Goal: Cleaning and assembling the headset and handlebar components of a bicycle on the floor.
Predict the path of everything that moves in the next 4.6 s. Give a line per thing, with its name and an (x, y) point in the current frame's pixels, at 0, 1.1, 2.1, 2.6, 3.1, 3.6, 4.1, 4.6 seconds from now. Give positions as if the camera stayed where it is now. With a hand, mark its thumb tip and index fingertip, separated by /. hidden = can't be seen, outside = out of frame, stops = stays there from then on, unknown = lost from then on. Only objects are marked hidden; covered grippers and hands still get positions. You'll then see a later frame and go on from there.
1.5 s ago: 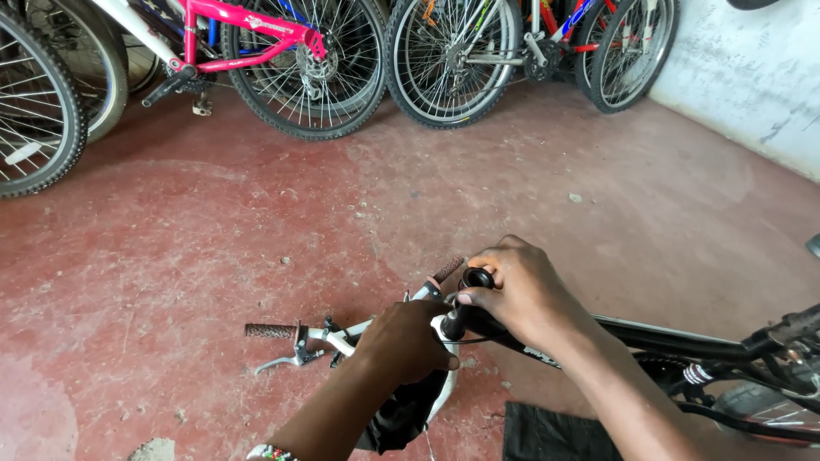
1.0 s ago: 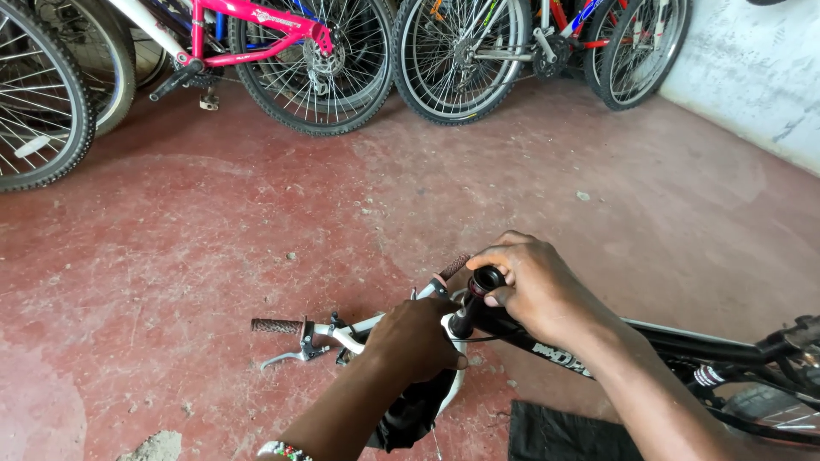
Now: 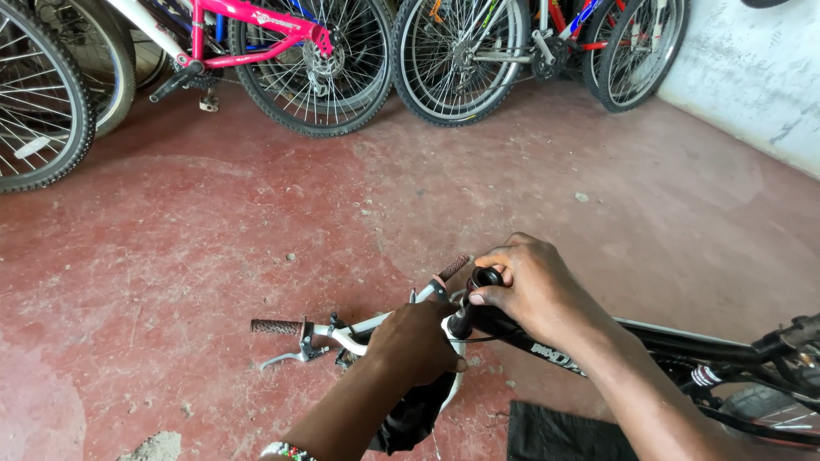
black bicycle frame: (643, 351) (648, 351) (649, 349) (650, 353) (676, 382) (679, 372) (668, 357) (664, 364)
white bicycle fork: (456, 375) (440, 327) (440, 330) (453, 355) (447, 341) (441, 328) hidden hidden
dark cleaning rag: (413, 414) (446, 431) (452, 444) outside (450, 448) (445, 435) (467, 413) (475, 415)
left hand: (455, 373)/(455, 321) (479, 401)/(445, 340) (478, 409)/(444, 316) (474, 424)/(460, 371) (493, 430)/(466, 363) (471, 373)/(445, 353) (461, 344)/(439, 319) (455, 327)/(442, 326)
right hand: (480, 300)/(480, 267) (490, 298)/(478, 269) (479, 289)/(485, 274) (467, 294)/(483, 274) (475, 309)/(488, 283) (474, 310)/(488, 278) (473, 288)/(488, 284) (473, 286)/(490, 285)

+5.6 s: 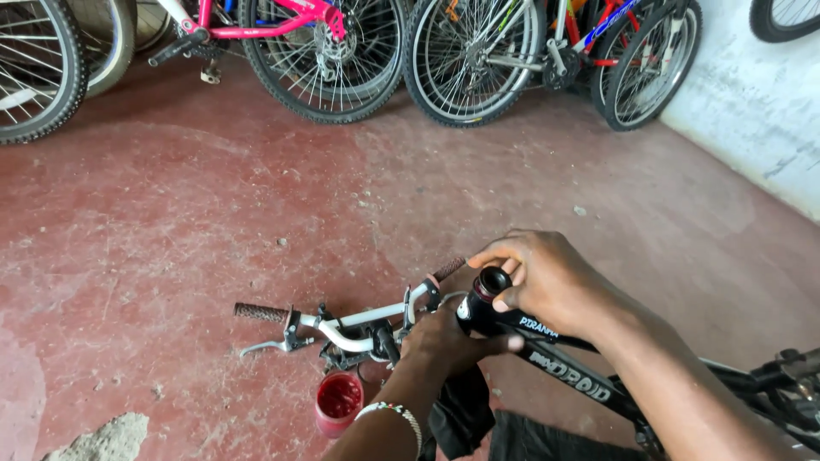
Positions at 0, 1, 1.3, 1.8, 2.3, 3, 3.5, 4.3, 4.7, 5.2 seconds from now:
right hand: (500, 310)/(482, 272) (500, 305)/(481, 269) (501, 305)/(482, 269) (501, 299)/(483, 266) (486, 304)/(486, 259) (493, 291)/(497, 275) (482, 289)/(500, 283) (492, 290)/(494, 283) (499, 267)/(500, 261) (490, 306)/(493, 267)

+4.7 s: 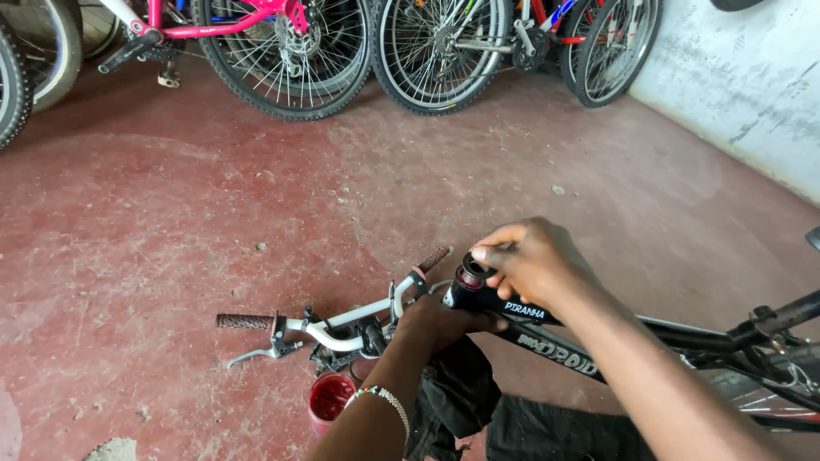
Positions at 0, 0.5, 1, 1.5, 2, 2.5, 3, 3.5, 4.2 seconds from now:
black bicycle frame: (647, 339) (652, 345) (653, 344) (650, 343) (652, 344) (648, 345) (654, 342) (666, 345) (675, 365)
white bicycle fork: hidden hidden hidden hidden hidden hidden hidden (458, 337) (455, 397)
dark cleaning rag: (459, 389) (458, 390) (459, 390) (458, 391) (459, 387) (456, 390) (460, 391) (458, 431) (429, 401)
left hand: (506, 326)/(460, 304) (514, 322)/(464, 303) (505, 325)/(464, 301) (511, 321)/(463, 299) (509, 322)/(462, 301) (515, 322)/(469, 303) (510, 322)/(470, 300) (474, 375)/(451, 338) (447, 356)/(465, 311)
right hand: (480, 255)/(481, 248) (474, 294)/(474, 255) (488, 297)/(474, 256) (476, 294)/(480, 264) (484, 290)/(476, 252) (479, 263)/(488, 262) (491, 256)/(495, 257) (475, 259)/(511, 269) (483, 271)/(506, 269)

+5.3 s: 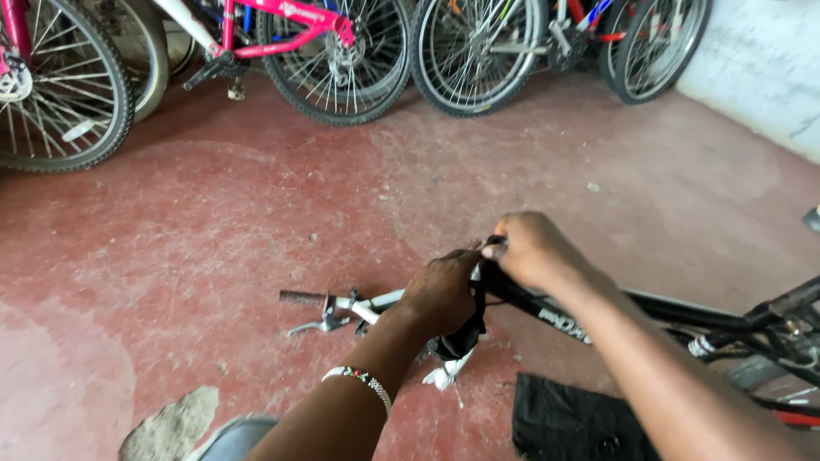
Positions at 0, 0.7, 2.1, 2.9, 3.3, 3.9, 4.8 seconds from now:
black bicycle frame: (647, 320) (637, 317) (652, 313) (636, 317) (634, 316) (660, 308) (666, 305)
dark cleaning rag: (463, 325) (453, 325) (452, 330) (448, 335) (448, 331) (446, 327) (496, 313)
right hand: (488, 247)/(503, 247) (483, 238)/(508, 246) (489, 235)/(515, 243) (482, 238)/(514, 251) (485, 237)/(511, 246) (487, 247)/(496, 247) (540, 288)/(535, 272)

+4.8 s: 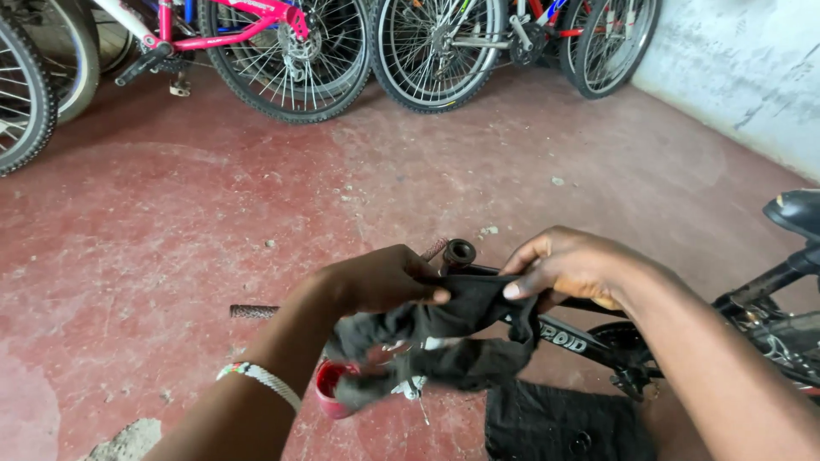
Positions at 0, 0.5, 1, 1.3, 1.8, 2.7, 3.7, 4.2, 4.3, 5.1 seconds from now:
black bicycle frame: (628, 314) (628, 314) (628, 314) (628, 314) (628, 314) (628, 314) (628, 314) (613, 317) (611, 315) (603, 321)
dark cleaning rag: (459, 327) (466, 334) (465, 340) (473, 331) (461, 334) (448, 301) (377, 350) (380, 364) (380, 357) (378, 347)
left hand: (441, 300)/(448, 293) (434, 251)/(417, 237) (451, 254)/(454, 229) (463, 275)/(461, 246) (455, 274)/(456, 249) (443, 219)/(424, 218) (340, 212)/(342, 225) (346, 228)/(345, 245) (355, 224)/(335, 246) (374, 233)/(373, 263)
right hand: (503, 297)/(498, 280) (494, 248)/(494, 239) (463, 272)/(473, 269) (477, 262)/(471, 234) (472, 268)/(464, 269) (450, 229)/(459, 225) (401, 254)/(406, 254) (444, 267)/(470, 262) (440, 255)/(473, 264) (435, 258)/(465, 262)

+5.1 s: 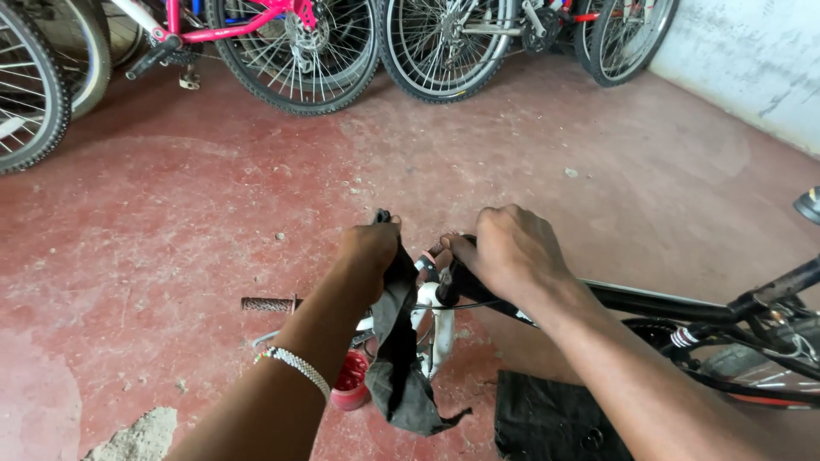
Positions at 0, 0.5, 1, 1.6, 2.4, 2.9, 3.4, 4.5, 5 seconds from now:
dark cleaning rag: (398, 333) (403, 330) (405, 331) (411, 327) (414, 323) (414, 323) (411, 326) (411, 325) (420, 316)
left hand: (395, 220)/(394, 251) (407, 218)/(409, 243) (413, 220)/(408, 242) (408, 214)/(411, 245) (420, 204)/(413, 236) (415, 209)/(418, 240) (422, 211)/(414, 236) (431, 211)/(418, 240) (427, 202)/(420, 228)
right hand: (456, 246)/(486, 251) (464, 228)/(499, 241) (461, 245)/(485, 247) (463, 258)/(479, 242) (472, 256)/(482, 243) (466, 257)/(487, 249) (459, 244)/(489, 251) (457, 248)/(479, 244) (460, 242)/(488, 250)

